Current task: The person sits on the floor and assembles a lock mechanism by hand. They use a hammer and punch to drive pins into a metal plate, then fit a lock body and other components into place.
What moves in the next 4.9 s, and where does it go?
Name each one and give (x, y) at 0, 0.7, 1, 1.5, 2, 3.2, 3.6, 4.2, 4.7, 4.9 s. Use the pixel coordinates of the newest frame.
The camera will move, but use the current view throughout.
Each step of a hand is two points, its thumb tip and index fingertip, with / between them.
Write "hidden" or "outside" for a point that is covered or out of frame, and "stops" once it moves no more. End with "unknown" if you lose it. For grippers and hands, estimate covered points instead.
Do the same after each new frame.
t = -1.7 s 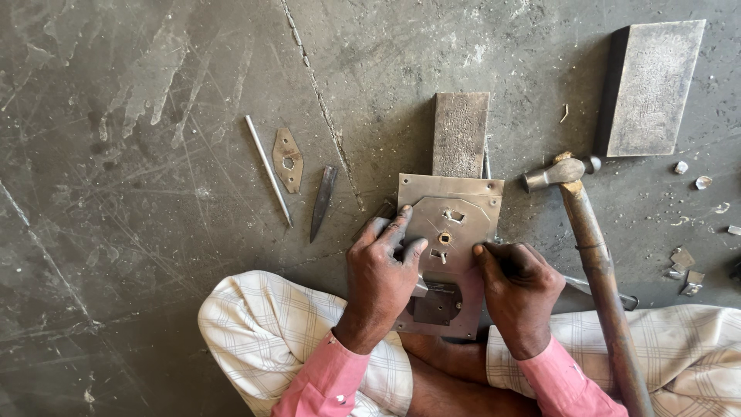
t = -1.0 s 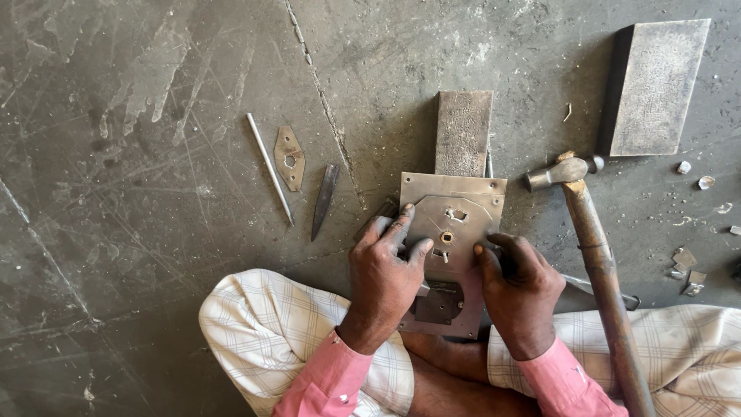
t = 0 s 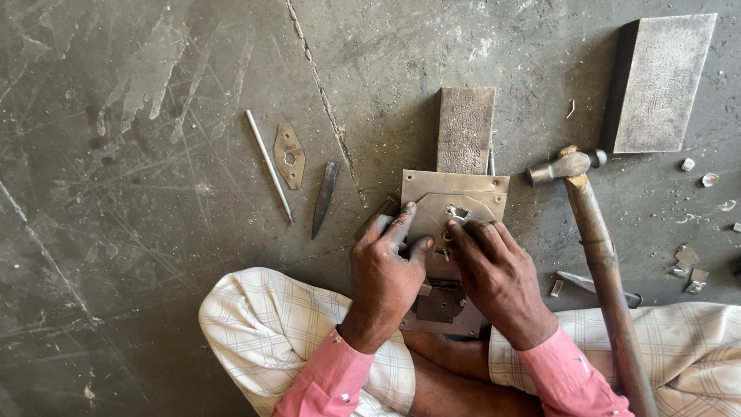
octagonal slotted metal plate: (448, 232) (449, 226) (450, 224) (452, 225) (454, 244) (522, 344) (508, 335) (519, 337) (539, 370) (531, 387)
small brass lock piece: hidden hidden hidden hidden hidden (519, 343) (505, 335) (517, 326) (532, 353) (532, 371)
left hand: (430, 240)/(412, 202) (428, 237)/(413, 199) (429, 235)/(416, 195) (431, 236)/(417, 196) (412, 237)/(404, 188) (523, 354)/(512, 288) (507, 350)/(491, 287) (520, 348)/(486, 278) (527, 369)/(490, 315) (530, 394)/(492, 333)
right hand: (452, 250)/(452, 220) (458, 253)/(447, 222) (457, 250)/(450, 220) (460, 245)/(452, 217) (474, 249)/(475, 234) outside outside outside outside outside

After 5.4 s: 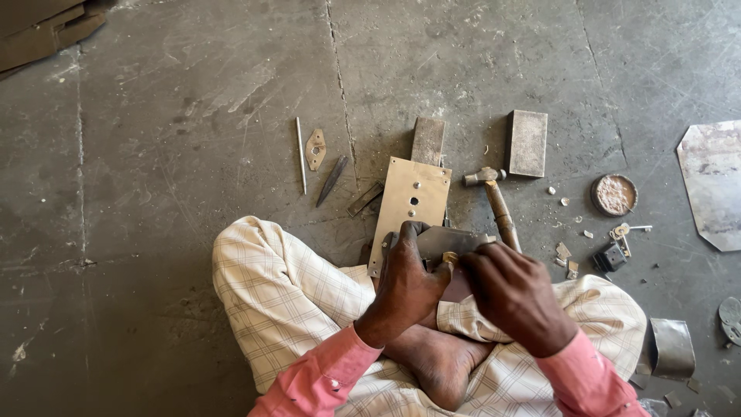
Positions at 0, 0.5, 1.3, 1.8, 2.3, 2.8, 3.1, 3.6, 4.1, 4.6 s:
octagonal slotted metal plate: (449, 257) (453, 265) (451, 256) (450, 253) (432, 248) (157, 175) (150, 180) (428, 268) (462, 251) (500, 230)
rectangular lock base plate: (411, 213) (411, 213) (411, 213) (411, 213) (411, 213) (411, 213) (411, 213) (411, 213) (412, 218) (236, 157)
small brass lock piece: (450, 259) (451, 265) (448, 258) (448, 254) (429, 243) (157, 188) (176, 210) stops
thin wire applicator stick: (456, 258) (469, 251) (456, 280) (543, 251) (604, 231) (648, 216) (648, 218) (640, 208) stops
left hand: (450, 261)/(429, 228) (452, 265)/(428, 231) (449, 261)/(428, 227) (448, 258)/(425, 230) (426, 246)/(406, 217) (163, 201)/(148, 196) (152, 205)/(147, 198) (409, 249)/(413, 239) (385, 218)/(371, 218) (267, 161)/(257, 170)
right hand: (467, 264)/(466, 262) (479, 256)/(484, 250) (467, 289)/(466, 279) (458, 286)/(464, 282) (520, 270)/(523, 261) (664, 220)/(668, 217) (658, 216)/(661, 215) (484, 262)/(476, 246) (505, 240)/(498, 240) (537, 241)/(531, 239)

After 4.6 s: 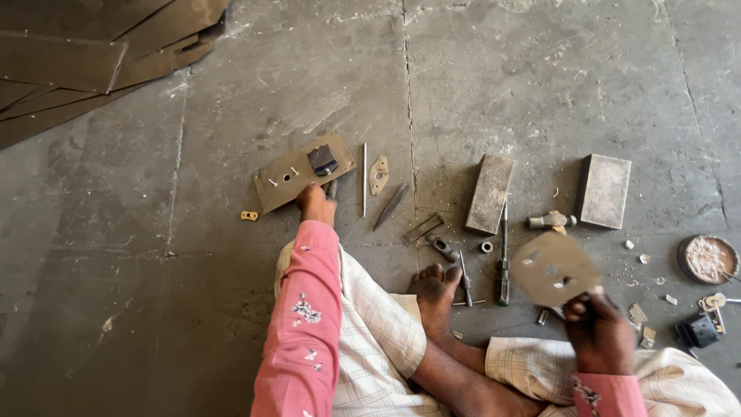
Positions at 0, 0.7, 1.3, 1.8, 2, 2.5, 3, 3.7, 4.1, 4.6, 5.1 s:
octagonal slotted metal plate: (552, 269) (598, 260) (584, 251) (482, 218) stops
ball-peen hammer: (556, 227) (556, 227) (556, 227) (556, 227) (556, 227) (556, 227) (561, 260) (652, 281) (683, 348) outside (567, 338)
thin silver rod punch: (365, 180) (415, 175) (508, 199) (443, 140) (458, 151) (492, 169) (502, 184) (498, 203) (495, 207) (494, 203) (501, 192)
small steel ring: (486, 247) (486, 247) (483, 203) hidden hidden hidden hidden hidden hidden hidden hidden
left hand: (330, 178)/(320, 186) (426, 208)/(421, 202) (480, 205)/(477, 200) (460, 160)/(454, 154) (473, 172)/(473, 166) (492, 196)/(496, 185) (497, 197)/(498, 195) (487, 200)/(513, 188) (489, 202)/(496, 202) (496, 199)/(493, 210) (499, 200)/(503, 182)
right hand: (596, 288)/(590, 284) (633, 292)/(626, 289) (611, 288)/(605, 285) (515, 236)/(510, 233) (513, 235)/(508, 232) (512, 234)/(505, 230) (541, 273)/(556, 268) (589, 303)/(622, 243) (598, 311)/(615, 250) (638, 306)/(727, 286) (540, 317)/(545, 306)

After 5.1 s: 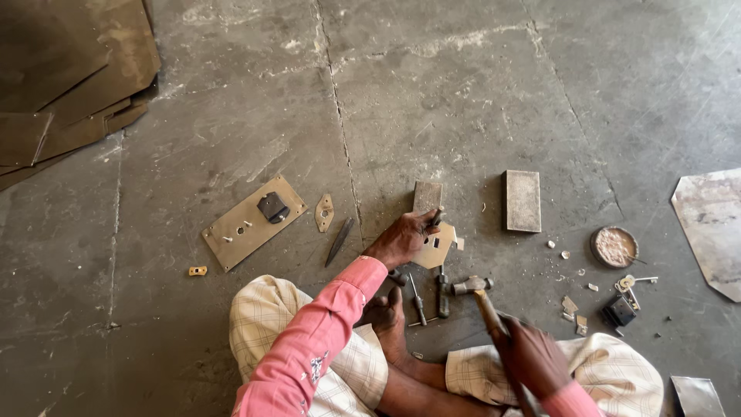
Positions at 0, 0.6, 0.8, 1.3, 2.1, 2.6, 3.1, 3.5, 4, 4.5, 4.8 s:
octagonal slotted metal plate: (430, 243) (432, 237) (436, 223) (433, 221) (434, 206) (435, 206) (432, 212) (432, 212) (432, 212) (432, 212) (457, 193)
ball-peen hammer: (501, 336) (475, 315) (475, 315) (475, 315) (475, 315) (475, 315) (475, 315) (475, 327) (479, 277) (515, 310) (530, 290)
thin silver rod punch: (435, 219) (433, 217) (431, 208) (431, 204) (412, 178) (418, 184) (431, 196) (429, 195) (429, 201) (433, 203) (452, 177)
left hand: (438, 228)/(439, 212) (431, 222)/(436, 210) (434, 210)/(436, 206) (431, 208)/(443, 205) (423, 187)/(422, 183) (427, 196)/(428, 191) (431, 202)/(433, 200) (429, 202)/(428, 202) (429, 204)/(432, 202) (436, 205)/(436, 200) (452, 185)/(455, 180)
right hand: (497, 333)/(501, 322) (438, 242)/(438, 241) (442, 228)/(442, 228) (442, 226)/(443, 227) (446, 218)/(445, 218) (444, 217)/(443, 218) (455, 233)/(467, 227) (507, 293)/(523, 280) (500, 281)/(517, 264) (507, 274)/(524, 260) (511, 299)/(521, 289)

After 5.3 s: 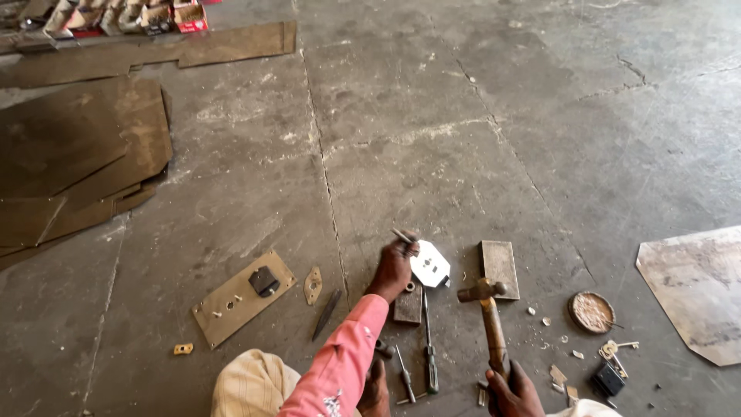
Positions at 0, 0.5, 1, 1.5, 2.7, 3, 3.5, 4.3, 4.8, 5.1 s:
octagonal slotted metal plate: (428, 263) (448, 252) (448, 252) (448, 252) (448, 252) (448, 252) (452, 246) (419, 267) stops
ball-peen hammer: (496, 345) (453, 311) (458, 314) (467, 308) (478, 357) (481, 373) (481, 373) (481, 373) (481, 373) (487, 379)
thin silver rod punch: (405, 239) (369, 283) (368, 283) (368, 280) (334, 311) (307, 293) stops
thick dark steel punch: (501, 383) (501, 383) (501, 383) (501, 383) (501, 383) (501, 383) (501, 383) (501, 383) (492, 313) (407, 283)
small steel ring: (410, 287) (410, 287) (410, 287) (410, 287) (410, 287) (410, 287) (410, 287) (365, 280) (352, 305) (352, 305)
left hand: (416, 241)/(415, 239) (379, 281)/(375, 285) (382, 281)/(374, 285) (382, 277)/(372, 278) (338, 296)/(325, 299) (374, 321)/(371, 312) (384, 290)/(380, 267) (376, 279)/(368, 269) (421, 289)/(417, 291) (414, 286)/(413, 281)
right hand: (486, 367)/(489, 362) (476, 339)/(472, 302) (466, 339)/(461, 304) (465, 337)/(461, 300) (481, 373)/(477, 368) (473, 273)/(485, 270) (464, 257)/(469, 256) (483, 304)/(481, 306) (496, 327)/(480, 317) (477, 342)/(475, 322)

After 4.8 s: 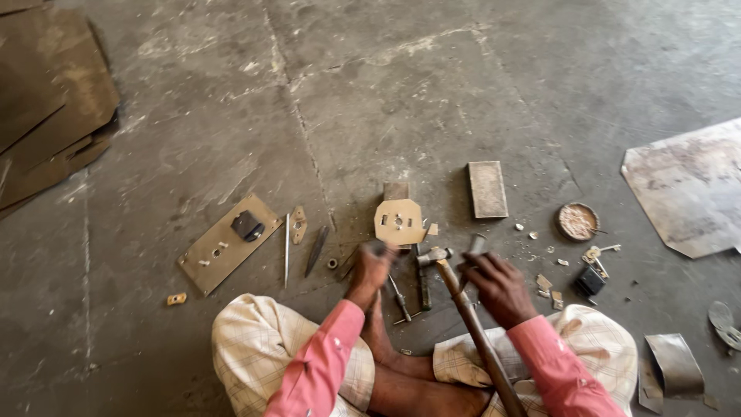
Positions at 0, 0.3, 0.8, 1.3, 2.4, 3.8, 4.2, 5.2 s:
octagonal slotted metal plate: (398, 221) (398, 221) (398, 221) (398, 221) (398, 221) (376, 224) (372, 219) (352, 209)
ball-peen hammer: (474, 324) (470, 324) (490, 291) (628, 294) (513, 236) (450, 256) (487, 234) (465, 236)
thick dark steel punch: (472, 256) (386, 236) (392, 213) (391, 215) (386, 213) (426, 295) stops
left hand: (400, 242)/(397, 244) (393, 239)/(391, 235) (398, 219)/(395, 207) (400, 222)/(398, 210) (387, 217)/(391, 209) (367, 205)/(352, 197) (360, 205)/(351, 199) (363, 227)/(372, 217)
right hand: (477, 273)/(461, 265) (459, 288)/(456, 269) (483, 318)/(491, 281) (496, 285)/(493, 272) (495, 284)/(512, 266) (443, 287)/(455, 278) (438, 240)/(440, 249) (459, 267)/(475, 264)

